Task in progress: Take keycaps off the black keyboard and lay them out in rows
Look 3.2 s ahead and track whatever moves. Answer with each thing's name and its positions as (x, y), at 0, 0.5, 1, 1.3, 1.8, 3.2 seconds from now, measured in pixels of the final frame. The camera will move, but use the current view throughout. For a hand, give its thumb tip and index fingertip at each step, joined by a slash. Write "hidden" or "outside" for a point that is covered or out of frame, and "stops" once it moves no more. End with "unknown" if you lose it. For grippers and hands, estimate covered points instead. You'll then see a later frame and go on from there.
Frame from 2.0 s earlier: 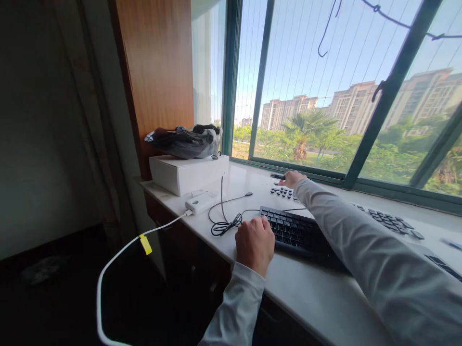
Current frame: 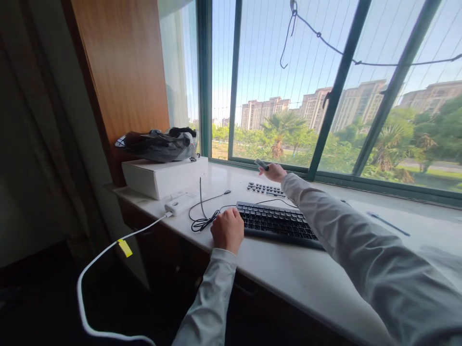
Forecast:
dark keycap puller tool: (263, 165) (263, 174) (263, 186) (267, 186) (258, 183) (244, 182)

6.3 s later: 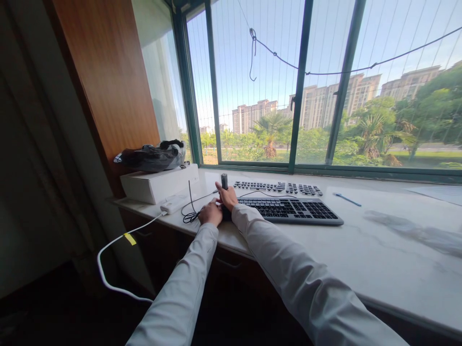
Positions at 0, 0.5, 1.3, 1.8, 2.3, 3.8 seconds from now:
dark keycap puller tool: (224, 183) (217, 187) (217, 189) (214, 193) (214, 192) (245, 166)
left hand: (221, 206)/(221, 204) (218, 207)/(217, 205) (213, 201)/(213, 203) (206, 198)/(210, 202) (204, 197)/(209, 201) (223, 203)/(224, 210)
right hand: (215, 184)/(219, 194) (209, 189)/(217, 199) (214, 190)/(217, 196) (210, 197)/(212, 197) (209, 197)/(211, 197) (243, 174)/(247, 173)

